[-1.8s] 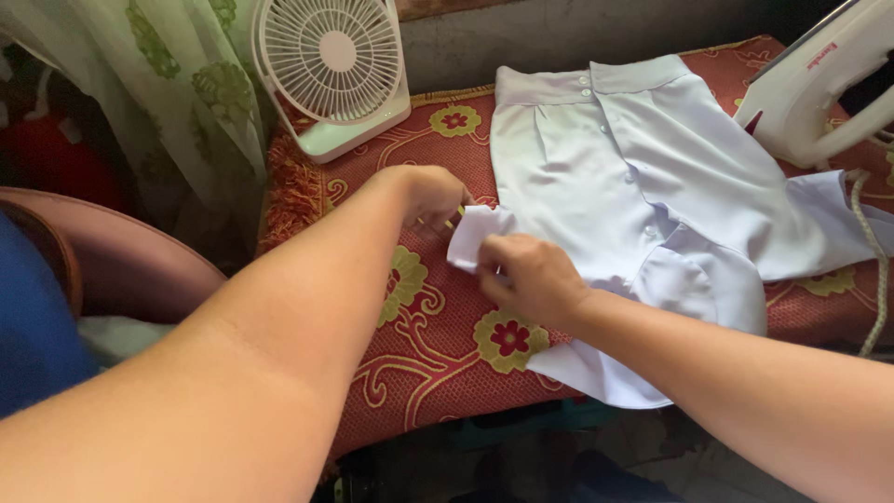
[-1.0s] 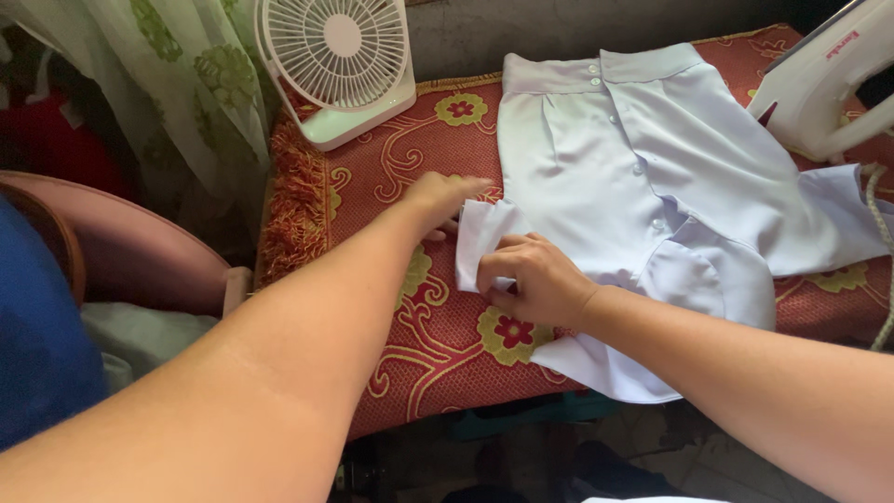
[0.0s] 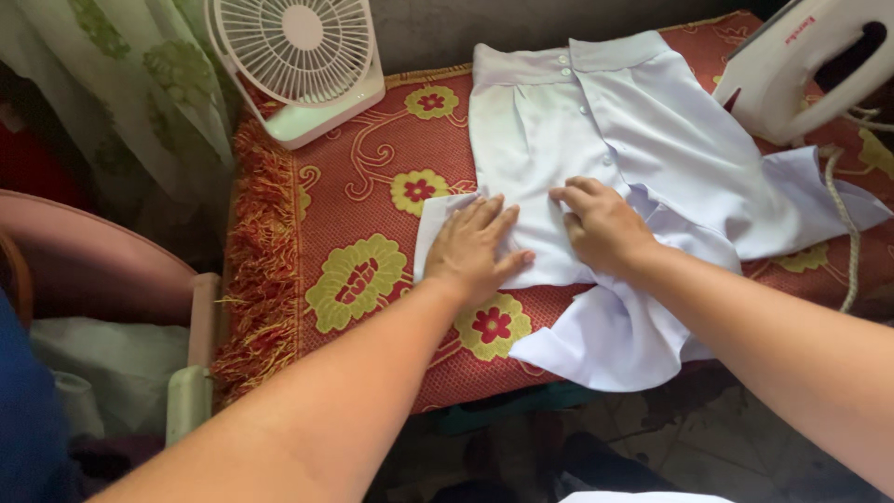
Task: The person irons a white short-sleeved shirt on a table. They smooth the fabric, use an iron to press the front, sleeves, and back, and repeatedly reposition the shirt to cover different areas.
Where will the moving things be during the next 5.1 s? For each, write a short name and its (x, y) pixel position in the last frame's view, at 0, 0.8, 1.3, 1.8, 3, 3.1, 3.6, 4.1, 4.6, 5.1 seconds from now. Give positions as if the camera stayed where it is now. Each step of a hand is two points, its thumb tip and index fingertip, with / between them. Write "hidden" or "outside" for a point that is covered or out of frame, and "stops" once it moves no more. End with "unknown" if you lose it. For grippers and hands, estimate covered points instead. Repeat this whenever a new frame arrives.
white short-sleeved shirt: (612, 170) (629, 170) (650, 183) (694, 199) (643, 164) (645, 163) (663, 147) (727, 135) (733, 125) (711, 138)
white and green iron: (807, 67) (807, 67) (807, 67) (807, 67) (807, 67) (807, 67) (807, 67) (807, 67) (807, 67) outside
left hand: (535, 255)/(515, 204) (587, 274)/(577, 220) (589, 265)/(585, 223) (594, 231)/(593, 187) (662, 231)/(627, 209) (664, 235)/(626, 210) (748, 201)/(748, 150) (825, 167)/(803, 123) (854, 165)/(810, 114) (796, 164)/(768, 121)
right hand: (569, 211)/(554, 195) (610, 238)/(630, 232) (637, 350)/(592, 318) (739, 411)/(707, 421) (730, 238)/(723, 224) (733, 242)/(729, 226) (838, 188)/(834, 168) (873, 160)/(858, 150) (871, 62)/(891, 26) outside

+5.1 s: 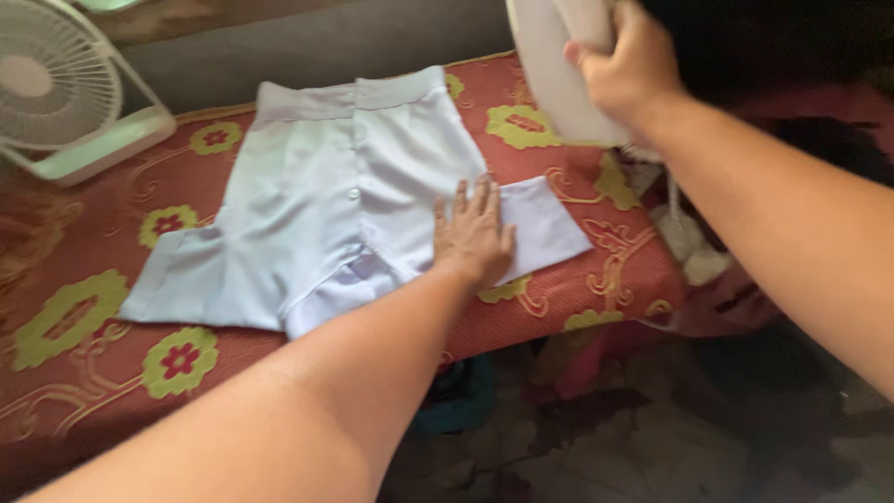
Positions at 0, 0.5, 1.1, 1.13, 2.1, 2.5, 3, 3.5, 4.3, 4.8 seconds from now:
white and green iron: (580, 59) (588, 220) (575, 215) (576, 210) (572, 209) (567, 227) (565, 295) (561, 278) (629, 301) (598, 232)
left hand: (510, 228)/(490, 182) (468, 228)/(454, 187) (480, 253)/(466, 201) (483, 254)/(467, 201) (474, 251)/(459, 198) (478, 277)/(468, 219) (459, 274)/(471, 268) (456, 277)/(470, 268) (478, 256)/(500, 239) (478, 240)/(491, 234)
right hand: (567, 42)/(590, 12) (551, 160)/(581, 170) (537, 162)/(568, 166) (538, 159)/(571, 165) (527, 152)/(548, 114) (533, 167)/(551, 148) (535, 228)/(554, 205) (528, 213)/(539, 173) (585, 239)/(595, 187) (562, 182)/(567, 139)

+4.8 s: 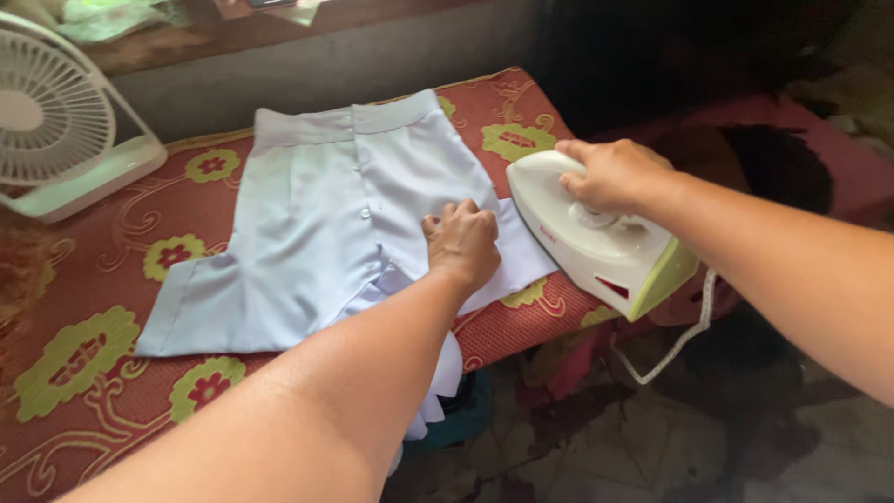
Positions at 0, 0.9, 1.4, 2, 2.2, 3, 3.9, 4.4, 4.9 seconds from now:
white short-sleeved shirt: (366, 222) (366, 222) (366, 222) (361, 222) (359, 224) (369, 226) (388, 230) (368, 226) (374, 233)
white and green iron: (601, 228) (587, 121) (580, 137) stops
left hand: (482, 245)/(494, 239) (578, 216)/(538, 172) (536, 199)/(521, 157) (465, 270)/(456, 227) (451, 257)/(453, 220) (463, 282)/(451, 237) (457, 220)/(425, 173) (455, 222)/(425, 177) (436, 212)/(407, 176)
right hand: (562, 182)/(561, 143) (547, 88)/(539, 52) (517, 94)/(507, 71) (491, 259)/(484, 240) (488, 315)/(479, 302) (504, 318)/(479, 294) (435, 168)/(417, 137) (386, 145)/(379, 116) (396, 154)/(384, 130)

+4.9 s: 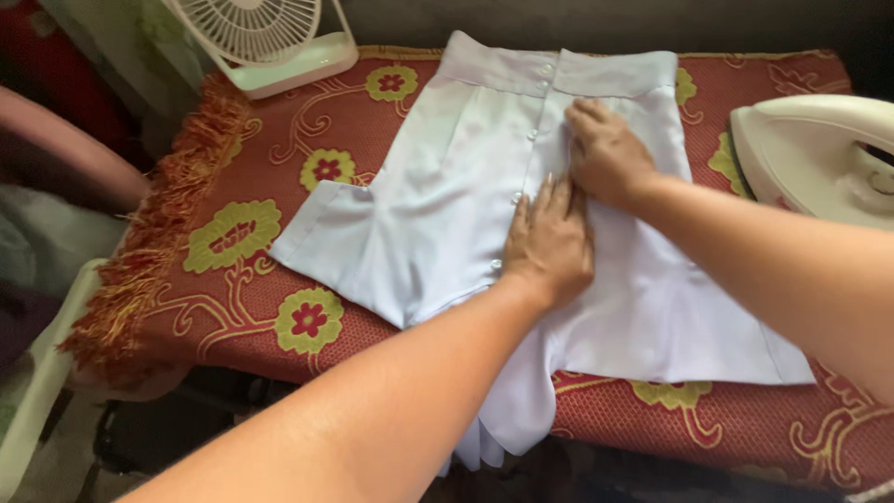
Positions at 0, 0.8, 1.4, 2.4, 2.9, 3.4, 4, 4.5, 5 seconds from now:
white short-sleeved shirt: (517, 217) (523, 209) (531, 206) (516, 212) (530, 211) (543, 214) (530, 214) (526, 213) (526, 205)
left hand: (591, 229)/(575, 175) (608, 194)/(592, 137) (611, 152)/(599, 105) (609, 189)/(600, 141) (596, 188)/(587, 144) (593, 191)/(589, 142) (635, 214)/(622, 158) (630, 212)/(620, 160) (651, 213)/(646, 146)
right hand: (574, 142)/(574, 108) (622, 91)/(619, 60) (629, 45)/(621, 52) (638, 81)/(619, 77) (635, 158)/(624, 138) (628, 172)/(640, 133) (679, 172)/(699, 159) (670, 159)/(705, 169) (686, 172)/(709, 185)

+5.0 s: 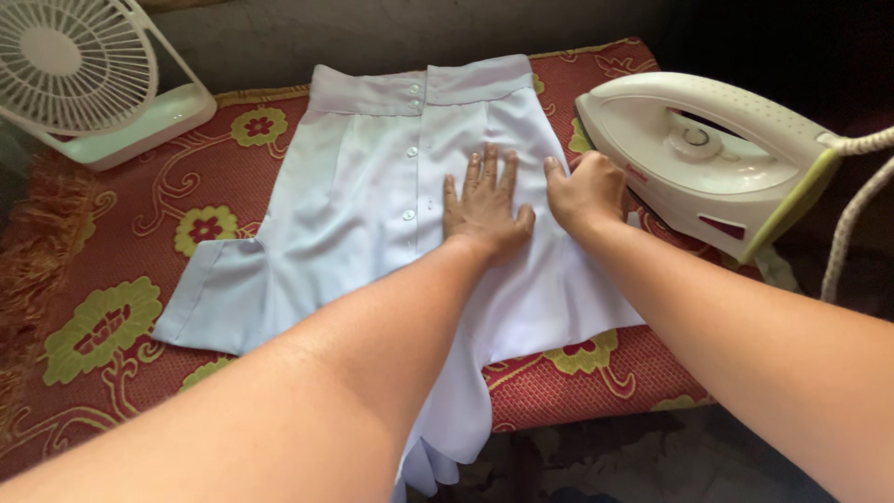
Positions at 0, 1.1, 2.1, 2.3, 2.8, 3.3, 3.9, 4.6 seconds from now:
white and green iron: (703, 158) (703, 158) (703, 158) (720, 166) (728, 163) (646, 343) (607, 414) (614, 419)
left hand: (528, 210)/(509, 148) (560, 272)/(556, 216) (574, 293)/(567, 233) (572, 288)/(564, 227) (565, 283)/(555, 225) (526, 314)/(512, 246) (484, 301)/(472, 236) (477, 254)/(448, 231)
right hand: (549, 165)/(572, 172) (570, 243)/(601, 197) (609, 139)/(604, 80) (692, 121)/(714, 64) (685, 100)/(755, 62) (603, 241)/(650, 218) (568, 322)/(582, 265) (589, 332)/(606, 279)

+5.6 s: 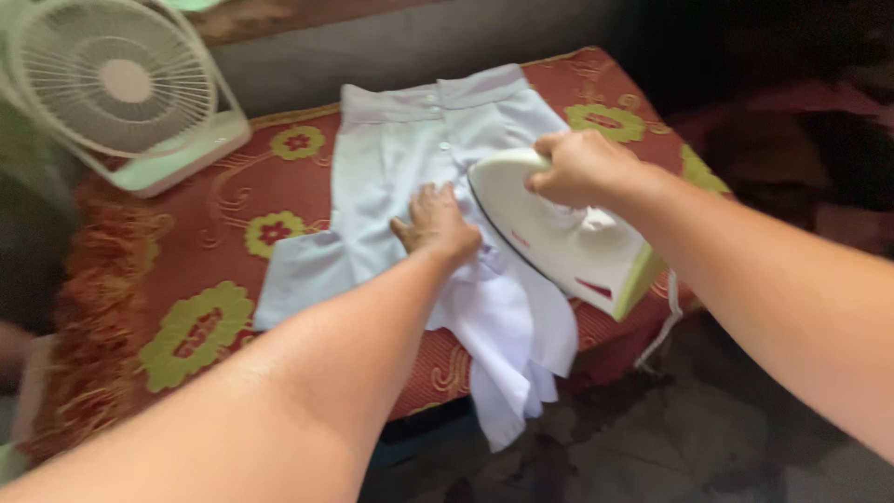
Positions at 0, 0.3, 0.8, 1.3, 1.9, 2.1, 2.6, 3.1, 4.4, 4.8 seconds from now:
white and green iron: (562, 229) (542, 210) (573, 239) (527, 168) (600, 232) (592, 197) (595, 224) (623, 281) (535, 182) (556, 225)
left hand: (469, 231)/(449, 185) (454, 227)/(435, 191) (455, 210)/(450, 188) (461, 212)/(446, 176) (482, 215)/(480, 189) (496, 218)/(507, 192) (481, 224)/(474, 203) (478, 231)/(471, 202) (466, 228)/(440, 184) (473, 206)/(461, 185)
right hand: (532, 188)/(537, 163) (506, 174)/(511, 144) (538, 195)/(552, 171) (490, 130)/(510, 123) (564, 180)/(588, 168) (564, 152)/(583, 150) (563, 174)/(587, 173) (587, 226)/(599, 204) (495, 141)/(518, 134) (519, 180)/(533, 169)

